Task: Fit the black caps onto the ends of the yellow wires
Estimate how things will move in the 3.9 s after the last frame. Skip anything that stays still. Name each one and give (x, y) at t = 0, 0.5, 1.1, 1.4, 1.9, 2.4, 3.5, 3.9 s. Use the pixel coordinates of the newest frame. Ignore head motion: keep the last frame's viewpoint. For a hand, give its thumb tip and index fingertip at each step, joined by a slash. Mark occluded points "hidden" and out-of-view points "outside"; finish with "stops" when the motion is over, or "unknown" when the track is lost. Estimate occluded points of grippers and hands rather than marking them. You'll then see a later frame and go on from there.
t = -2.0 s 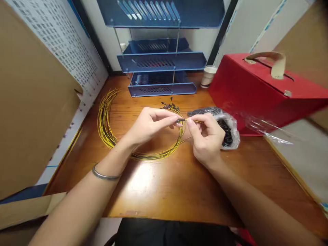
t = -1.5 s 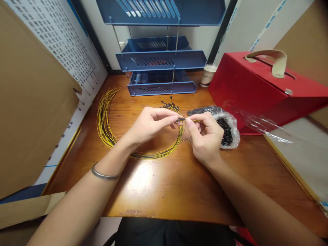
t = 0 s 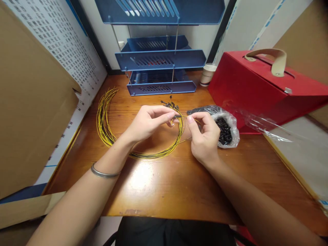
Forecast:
small black cap: (178, 116) (178, 117) (179, 118) (178, 118) (179, 111) stops
bundle of yellow and black wires: (140, 156) (140, 156) (140, 156) (140, 156) (140, 156) (140, 156) (139, 176) (140, 175)
left hand: (179, 116)/(179, 117) (179, 116)/(179, 117) (179, 117)/(179, 118) (180, 118)/(179, 118) (175, 111)/(178, 110) (177, 147)/(168, 146) (169, 184)/(166, 180) (180, 136)/(177, 134)
right hand: (189, 117)/(188, 121) (189, 118)/(189, 120) (186, 119)/(185, 121) (186, 119)/(185, 122) (185, 119)/(182, 124) (189, 116)/(185, 121) (183, 120)/(182, 125) (186, 119)/(185, 125)

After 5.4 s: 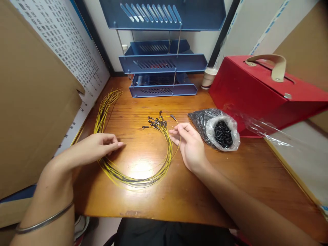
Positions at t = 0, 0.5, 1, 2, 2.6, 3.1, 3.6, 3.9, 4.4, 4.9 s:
single yellow wire: (177, 150) (177, 151) (175, 153) (175, 155) (173, 156) (173, 155) (172, 153) (171, 152) (170, 150) (171, 149)
small black cap: (173, 118) (176, 113) (168, 117) (167, 120) (168, 121) (166, 120) (167, 118) (169, 119) stops
left hand: (126, 147)/(114, 153) (171, 115)/(163, 124) (169, 118)/(168, 125) (167, 118)/(166, 123) (168, 118)/(167, 122) (169, 115)/(164, 122) (167, 116)/(165, 120) (169, 118)/(168, 121) stops
right hand: (176, 125)/(178, 130) (180, 121)/(180, 126) (174, 124)/(173, 130) (171, 127)/(170, 133) (171, 124)/(171, 128) (170, 123)/(171, 127) stops

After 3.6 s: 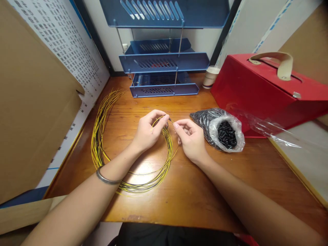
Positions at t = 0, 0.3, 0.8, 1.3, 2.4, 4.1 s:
small black cap: (169, 119) (171, 120) (170, 119) (172, 121) (172, 122) (173, 125)
left hand: (170, 117)/(168, 120) (172, 118)/(170, 122) (172, 118)/(170, 122) (173, 120)/(171, 122) (173, 119)/(171, 123) (173, 123)/(171, 127)
right hand: (173, 124)/(174, 126) (173, 124)/(174, 127) (173, 125)/(174, 126) (173, 125)/(175, 126) (179, 120)/(182, 121) unknown

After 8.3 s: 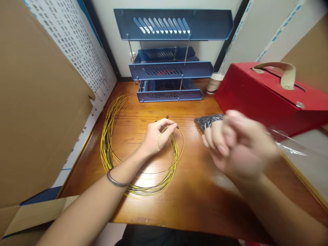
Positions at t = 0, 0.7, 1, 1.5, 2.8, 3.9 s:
right hand: (215, 113)/(219, 140) (186, 118)/(182, 125) (178, 129)/(178, 133) (180, 128)/(180, 133) (178, 127)/(178, 128) (178, 127)/(179, 129)

